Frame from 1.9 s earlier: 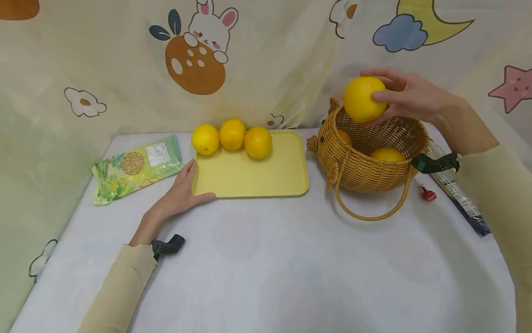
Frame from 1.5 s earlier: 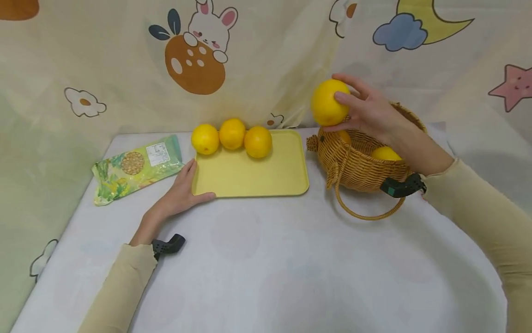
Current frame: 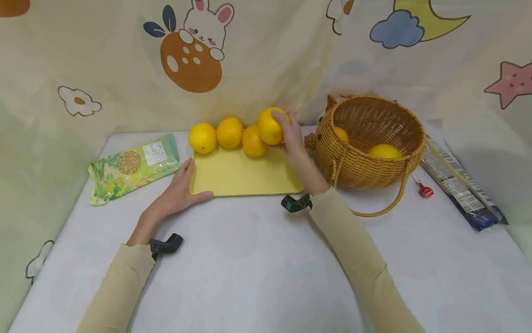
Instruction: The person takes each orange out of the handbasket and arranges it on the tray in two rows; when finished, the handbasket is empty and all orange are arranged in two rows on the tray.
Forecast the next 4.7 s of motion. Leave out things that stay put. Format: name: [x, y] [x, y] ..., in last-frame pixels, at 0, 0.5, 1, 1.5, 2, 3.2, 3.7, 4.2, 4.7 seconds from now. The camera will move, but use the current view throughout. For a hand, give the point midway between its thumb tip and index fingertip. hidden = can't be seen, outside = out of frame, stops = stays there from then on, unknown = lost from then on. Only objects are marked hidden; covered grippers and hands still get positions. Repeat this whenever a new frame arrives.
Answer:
orange: [272, 126] [281, 131] stops
right hand: [276, 107] [282, 114] [282, 120] [280, 108] [330, 122] [344, 120] [335, 128] stops

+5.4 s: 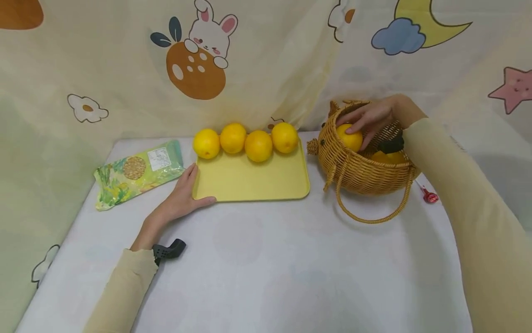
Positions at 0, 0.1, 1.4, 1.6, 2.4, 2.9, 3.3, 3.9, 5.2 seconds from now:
orange: [349, 138] [353, 134] [294, 118] [286, 119] [216, 133] [214, 136] [213, 135] [213, 140] [219, 143]
right hand: [344, 130] [348, 125] [296, 107] [286, 108] [215, 123] [216, 124] [214, 123] [215, 131] [217, 126]

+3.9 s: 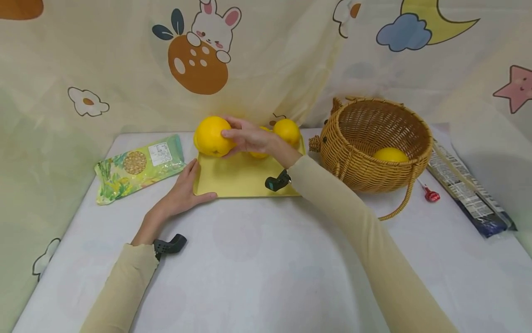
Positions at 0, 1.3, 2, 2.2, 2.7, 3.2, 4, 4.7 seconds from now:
orange: [214, 136] [221, 140] [215, 145] [215, 142] [212, 140] [209, 154] [205, 160] [210, 160]
right hand: [217, 127] [218, 121] [210, 137] [213, 132] [210, 128] [203, 150] [198, 158] [245, 186]

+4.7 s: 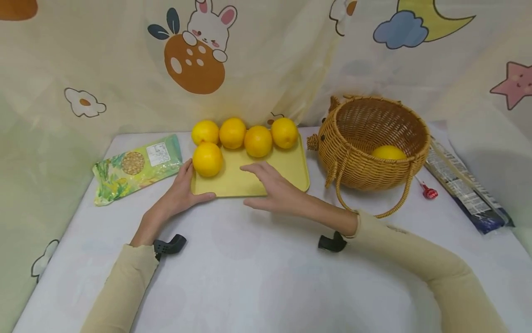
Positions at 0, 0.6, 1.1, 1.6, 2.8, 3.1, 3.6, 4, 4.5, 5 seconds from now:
orange: hidden hidden hidden hidden hidden [364, 150] [373, 131] [360, 96] [279, 137] [233, 145]
right hand: [243, 186] [316, 145] [350, 111] [348, 124] [347, 162] [346, 161] [363, 123] [363, 85] [276, 124] [227, 131]

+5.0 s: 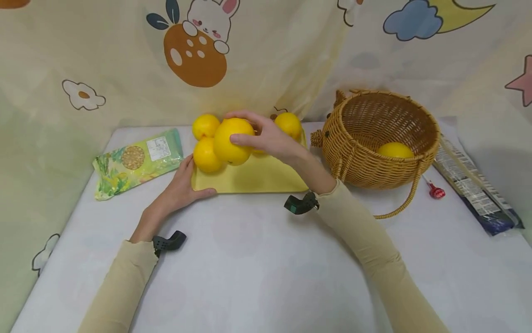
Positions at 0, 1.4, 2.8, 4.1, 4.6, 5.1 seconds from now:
orange: [234, 142] [234, 147] [230, 145] [236, 149] [234, 151] [236, 153]
right hand: [228, 127] [231, 131] [232, 128] [233, 147] [233, 150] [236, 144]

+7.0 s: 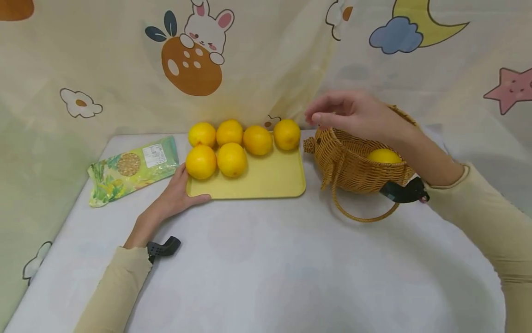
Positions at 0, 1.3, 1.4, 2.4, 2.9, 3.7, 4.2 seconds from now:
orange: [384, 157] [384, 157] [384, 157] [366, 156] [357, 155] [356, 153] hidden
right hand: [311, 117] [359, 144] [358, 145] [343, 157] [341, 152] [341, 146] [342, 143]

